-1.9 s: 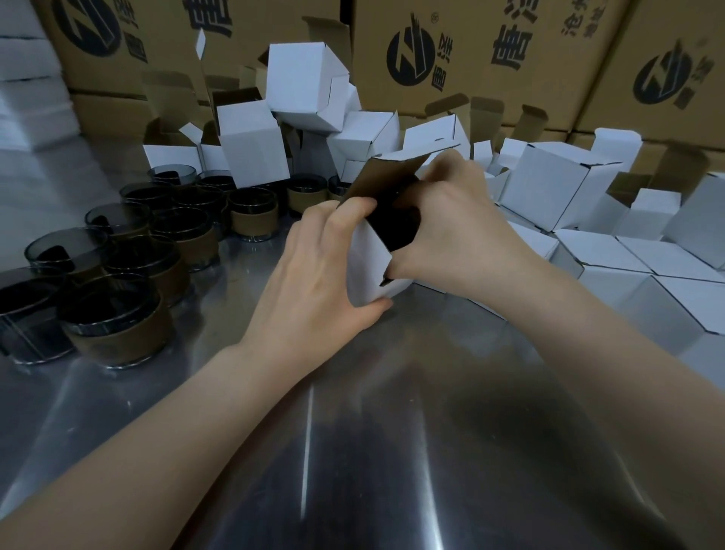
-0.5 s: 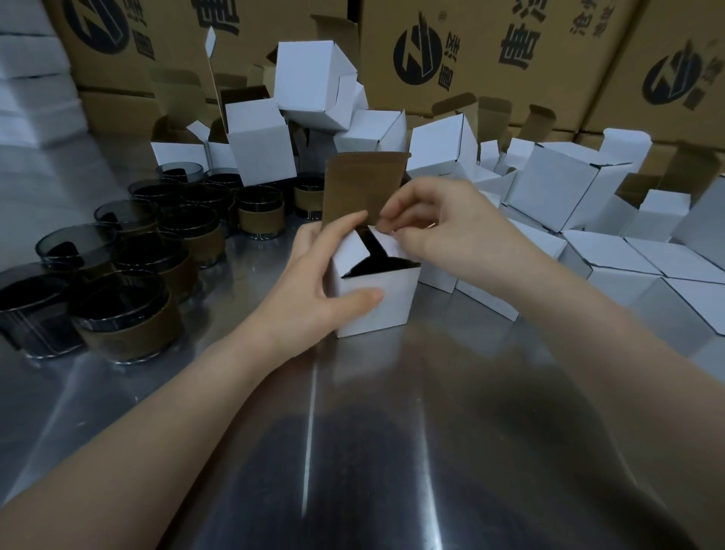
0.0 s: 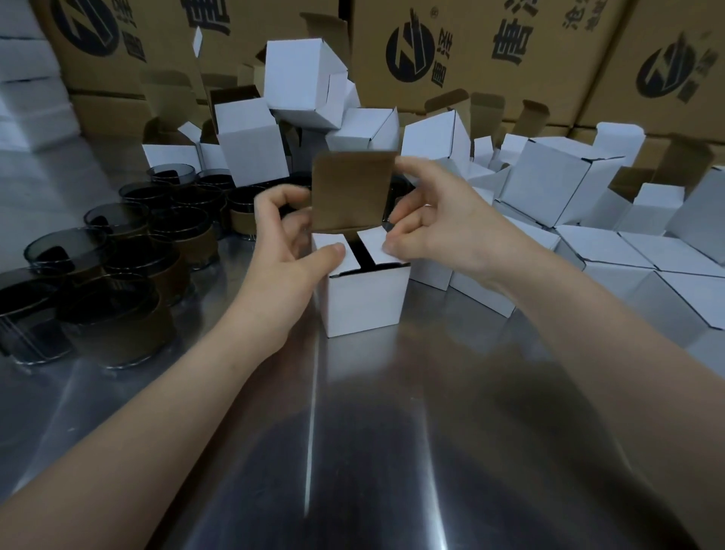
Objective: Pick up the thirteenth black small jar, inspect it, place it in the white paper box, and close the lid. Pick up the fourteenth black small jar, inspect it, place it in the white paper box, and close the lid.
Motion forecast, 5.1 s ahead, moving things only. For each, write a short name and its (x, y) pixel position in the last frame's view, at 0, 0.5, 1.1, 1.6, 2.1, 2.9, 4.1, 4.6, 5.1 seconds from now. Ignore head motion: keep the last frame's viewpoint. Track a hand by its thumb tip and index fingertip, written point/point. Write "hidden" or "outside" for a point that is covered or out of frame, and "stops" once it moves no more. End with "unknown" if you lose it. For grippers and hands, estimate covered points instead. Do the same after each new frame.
white paper box: (360, 284) (353, 282) (354, 280) (353, 279) (352, 279) (350, 277) (474, 169) (474, 178) (484, 178)
left hand: (340, 249)/(316, 196) (333, 232)/(344, 214) (342, 246)/(358, 218) (340, 253)/(361, 229) (342, 252)/(346, 208) (339, 254)/(338, 199) (327, 256)/(345, 256) (324, 265)/(346, 261) (280, 241)/(287, 218)
right hand: (383, 249)/(380, 168) (381, 229)/(369, 219) (375, 253)/(368, 229) (373, 256)/(366, 243) (365, 254)/(362, 250) (365, 252)/(356, 237) (467, 149)/(511, 115) (478, 155)/(507, 133) (362, 249)/(355, 252)

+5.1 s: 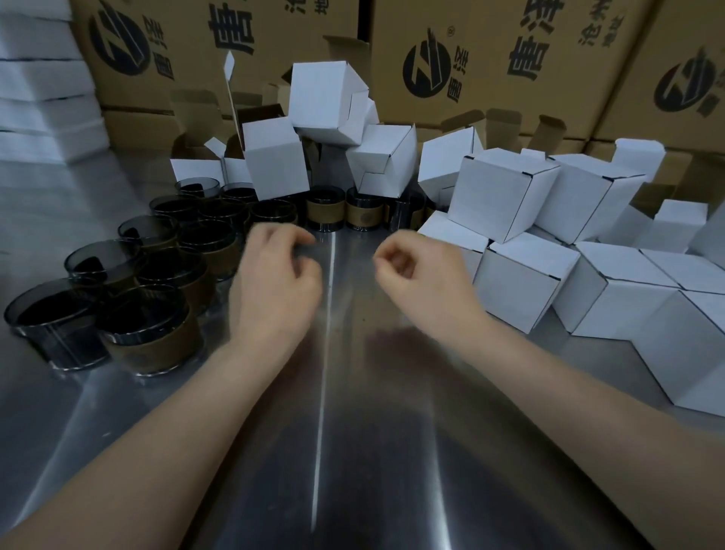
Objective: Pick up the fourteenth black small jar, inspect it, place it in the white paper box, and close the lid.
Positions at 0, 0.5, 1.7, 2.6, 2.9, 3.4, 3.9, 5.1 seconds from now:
black small jar with brown band: (211, 248) (211, 248) (319, 264) (362, 261) (359, 262) (358, 254) (350, 263) (371, 258)
left hand: (303, 255)/(310, 232) (286, 267)/(256, 234) (343, 285)/(290, 242) (363, 299)/(348, 225) (360, 296)/(349, 222) (372, 296)/(344, 215) (378, 295)/(351, 225) (362, 295)/(353, 223)
right hand: (382, 263)/(376, 266) (374, 290)/(370, 298) (380, 289)/(373, 291) (372, 293)/(371, 238) (369, 293)/(371, 239) (368, 291)/(372, 231) (369, 284)/(378, 229) (351, 293)/(380, 232)

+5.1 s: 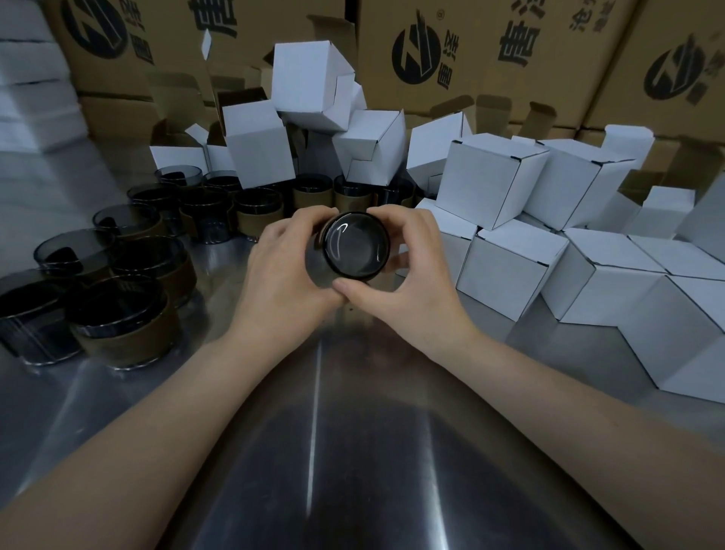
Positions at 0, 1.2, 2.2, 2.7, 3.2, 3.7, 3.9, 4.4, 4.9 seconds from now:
black small jar with brown band: (356, 245) (356, 237) (366, 256) (347, 234) (334, 239) (362, 246) (368, 249) (362, 256) (365, 257)
left hand: (349, 284)/(338, 209) (333, 232)/(325, 220) (383, 299)/(365, 204) (327, 226)/(363, 222) (305, 212)/(352, 217) (309, 225)/(318, 232) (284, 210)/(281, 174) (275, 151)/(252, 70) (253, 149)/(213, 125)
right hand: (336, 282)/(366, 218) (360, 256)/(349, 229) (385, 212)/(336, 232) (386, 214)/(334, 265) (358, 239)/(354, 216) (363, 250)/(358, 229) (371, 246)/(366, 234) (361, 248)/(358, 242) (358, 247)/(358, 242)

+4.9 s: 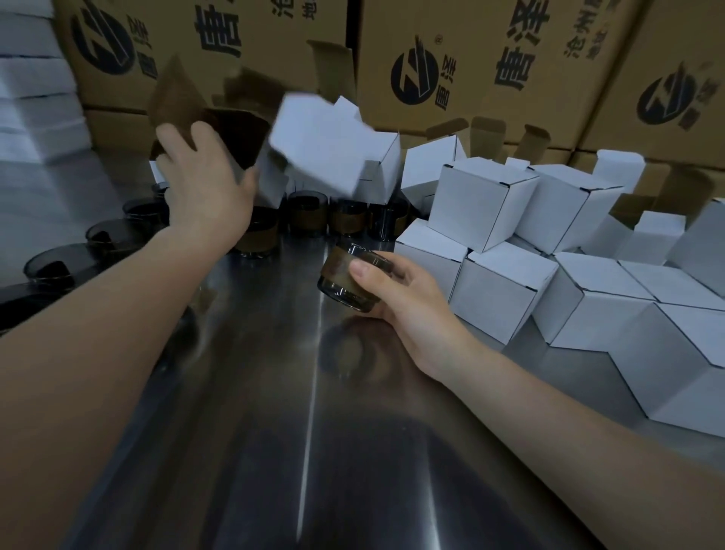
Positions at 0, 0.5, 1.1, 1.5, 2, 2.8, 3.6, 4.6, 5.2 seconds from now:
black small jar with brown band: (355, 278) (359, 268) (427, 217) (423, 202) (368, 230) (382, 268) (392, 273) (384, 264) hidden
white paper box: (240, 168) (227, 151) (344, 273) (363, 307) (368, 312) (376, 321) (377, 311) (369, 310) (361, 305)
left hand: (248, 168)/(209, 145) (241, 149)/(212, 108) (345, 268)/(324, 222) (361, 292)/(338, 253) (357, 298)/(338, 258) (367, 306)/(343, 256) (389, 324)/(369, 257) (368, 306)/(354, 243) (345, 282)/(361, 257)
right hand: (347, 269)/(349, 262) (359, 263)/(355, 250) (440, 200)/(419, 201) (425, 197)/(425, 185) (374, 228)/(386, 184) (359, 292)/(365, 237) (369, 309)/(394, 277) (355, 286)/(370, 247) (388, 237)/(392, 220)

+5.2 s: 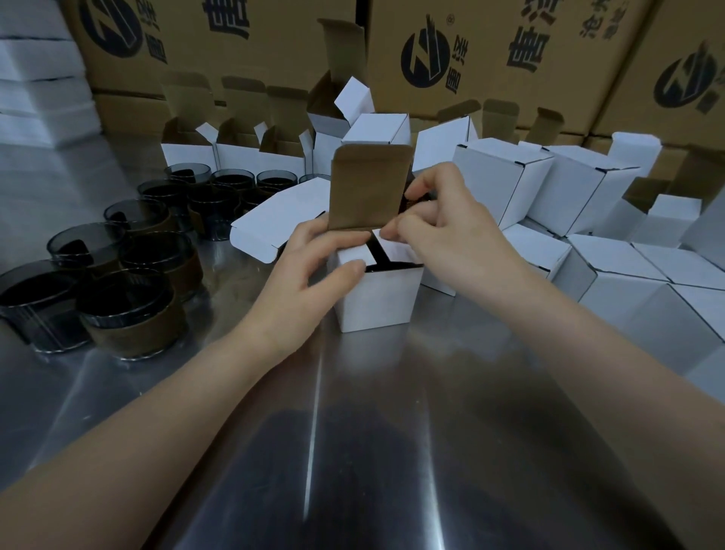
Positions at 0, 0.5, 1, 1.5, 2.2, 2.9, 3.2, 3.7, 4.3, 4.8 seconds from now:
white paper box: (376, 281) (376, 282) (359, 278) (361, 275) (360, 275) (359, 275) (359, 271) (367, 249) (372, 237) (385, 197)
white paper box: (290, 215) (290, 215) (290, 215) (290, 215) (290, 215) (290, 215) (290, 215) (290, 215) (301, 211) (281, 240)
left hand: (360, 260)/(376, 236) (350, 248)/(339, 233) (320, 235)/(347, 211) (348, 252)/(363, 227) (346, 263)/(368, 242) (356, 271)/(370, 246) (356, 265)/(366, 250) (313, 246)/(307, 198) (286, 218)/(267, 190) (260, 155)/(235, 143)
right hand: (403, 216)/(406, 199) (430, 145)/(401, 167) (392, 238)/(402, 220) (387, 259)/(401, 240) (393, 260)/(403, 258) (392, 260)/(396, 265) (377, 266)/(397, 257) (371, 258)/(375, 228) (373, 238)/(388, 214) (289, 288)/(329, 176)

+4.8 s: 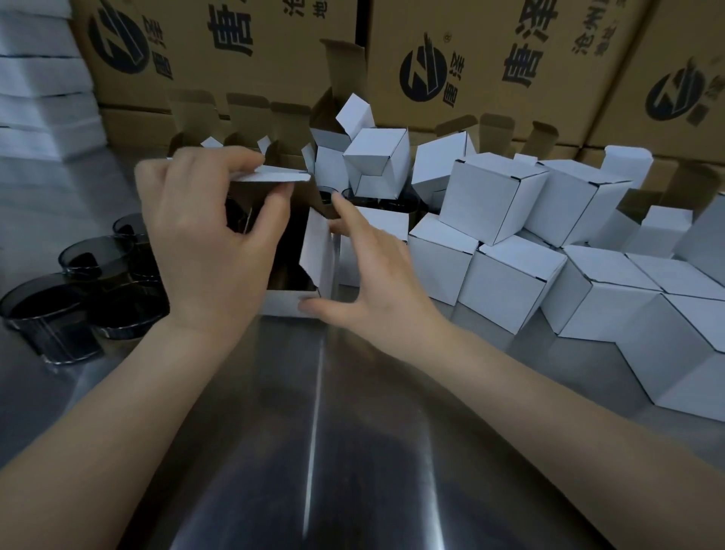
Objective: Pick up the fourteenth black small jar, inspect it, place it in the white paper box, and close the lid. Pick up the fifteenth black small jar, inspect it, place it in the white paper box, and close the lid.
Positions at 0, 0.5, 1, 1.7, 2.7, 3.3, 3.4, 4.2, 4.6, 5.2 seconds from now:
white paper box: (289, 255) (337, 271) (343, 258) (336, 243) stops
black small jar with brown band: (144, 263) (144, 263) (144, 263) hidden (365, 268) (367, 259) (368, 260) (374, 268) (369, 264) (384, 270)
left hand: (268, 173)/(244, 161) (254, 199)/(263, 187) (269, 257)/(255, 237) (208, 258)/(228, 231) (349, 269)/(371, 265) (371, 298)/(338, 207) (372, 303)/(343, 214) (351, 306)/(355, 228) (351, 309)/(351, 229) (364, 311)/(369, 233)
right hand: (294, 300)/(332, 191) (348, 278)/(373, 207) (361, 262)/(387, 210) (378, 266)/(371, 240) (343, 291)/(352, 232) (348, 284)/(377, 225) (348, 282)/(379, 224) (343, 310)/(381, 240) (359, 305)/(382, 236) (360, 308)/(386, 241)

